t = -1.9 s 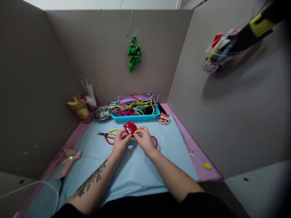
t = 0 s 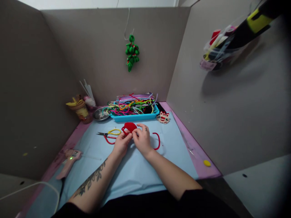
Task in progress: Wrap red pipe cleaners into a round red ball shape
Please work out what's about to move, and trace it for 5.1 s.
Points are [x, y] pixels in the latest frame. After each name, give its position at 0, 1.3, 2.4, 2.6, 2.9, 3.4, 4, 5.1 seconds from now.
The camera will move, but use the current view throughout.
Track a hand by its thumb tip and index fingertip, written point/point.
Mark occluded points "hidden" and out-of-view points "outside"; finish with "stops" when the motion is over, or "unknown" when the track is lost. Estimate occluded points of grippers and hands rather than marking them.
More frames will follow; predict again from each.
left hand: [132, 134]/[131, 132] [129, 131]/[129, 130] [128, 131]/[129, 131] [129, 132]/[129, 130] [129, 131]/[129, 131] [127, 131]/[129, 130] [133, 134]/[132, 130] [126, 133]/[122, 129]

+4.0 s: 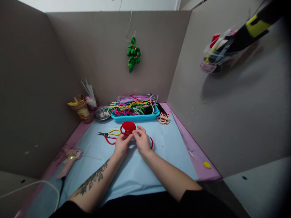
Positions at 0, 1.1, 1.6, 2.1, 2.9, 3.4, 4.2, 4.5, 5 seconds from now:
red pipe cleaner ball with loose tail: [128, 128] [133, 126] [132, 133] [131, 132] [133, 141] [128, 131] [133, 139] [134, 140] [135, 141]
left hand: [134, 135]/[132, 131] [127, 134]/[122, 130] [128, 139]/[131, 130] [123, 130]/[125, 129] [134, 146]/[134, 130] [131, 138]/[125, 125] [129, 139]/[133, 137] [130, 140]/[134, 139] [133, 142]/[134, 139]
right hand: [134, 131]/[133, 133] [137, 129]/[137, 131] [135, 132]/[135, 134] [137, 132]/[137, 134] [137, 134]/[135, 131] [132, 135]/[133, 136] [134, 138]/[134, 139] stops

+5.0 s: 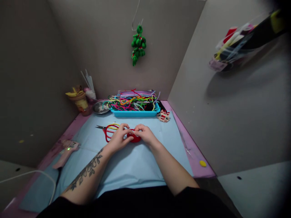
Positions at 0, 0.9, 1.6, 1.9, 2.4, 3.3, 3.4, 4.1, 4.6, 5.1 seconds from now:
red pipe cleaner ball with loose tail: [134, 136] [134, 128] [132, 129] [134, 129] [133, 132] [131, 131] [131, 130] [128, 128] [129, 131] [129, 131]
left hand: [132, 137]/[133, 135] [130, 130]/[126, 122] [132, 131]/[128, 123] [127, 128]/[125, 122] [128, 127]/[126, 127] [130, 129]/[127, 127] [129, 129]/[127, 126] [128, 128]/[128, 123] [130, 129]/[128, 124] [126, 129]/[128, 126]
right hand: [133, 131]/[135, 134] [138, 123]/[136, 125] [136, 127]/[134, 128] [136, 128]/[135, 129] [134, 129]/[134, 131] [132, 133]/[133, 134] [133, 132]/[134, 133] [132, 131]/[131, 130] [133, 131]/[132, 128] [134, 132]/[135, 131]

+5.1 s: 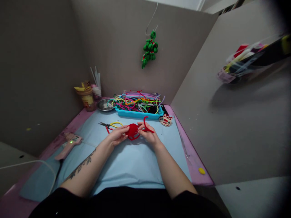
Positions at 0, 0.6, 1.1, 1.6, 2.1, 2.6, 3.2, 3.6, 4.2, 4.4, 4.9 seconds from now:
red pipe cleaner ball with loose tail: [133, 131] [132, 131] [133, 131] [136, 125] [134, 124] [134, 124] [133, 126] stops
left hand: [130, 128]/[132, 126] [130, 128]/[132, 126] [130, 127]/[132, 126] [133, 128]/[129, 126] [133, 127]/[127, 125] [134, 128]/[129, 124] [134, 128]/[130, 122] [130, 125]/[127, 120] [133, 129]/[133, 126] [134, 129]/[133, 127] [135, 131]/[133, 128]
right hand: [137, 132]/[139, 131] [138, 130]/[139, 130] [137, 130]/[137, 129] [141, 125]/[140, 125] unknown

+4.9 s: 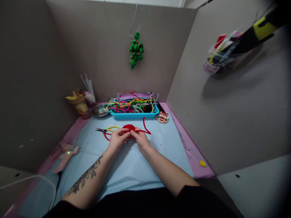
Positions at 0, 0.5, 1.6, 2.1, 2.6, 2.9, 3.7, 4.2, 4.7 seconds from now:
red pipe cleaner ball with loose tail: [129, 129] [124, 128] [127, 127] [129, 129] [122, 125] [124, 125] [121, 124] [126, 125] [125, 125]
left hand: [131, 133]/[129, 131] [126, 130]/[125, 128] [126, 132]/[125, 130] [128, 134]/[127, 132] [124, 127]/[121, 126] [125, 128]/[123, 126] [123, 127]/[121, 125] [128, 130]/[126, 128] [126, 129]/[124, 127]
right hand: [131, 131]/[132, 132] [143, 122]/[145, 124] [139, 128]/[138, 131] [135, 130]/[135, 134] [133, 133]/[136, 132] [127, 137]/[125, 139] [139, 128]/[138, 123] [135, 128]/[135, 128] [135, 129]/[136, 129]

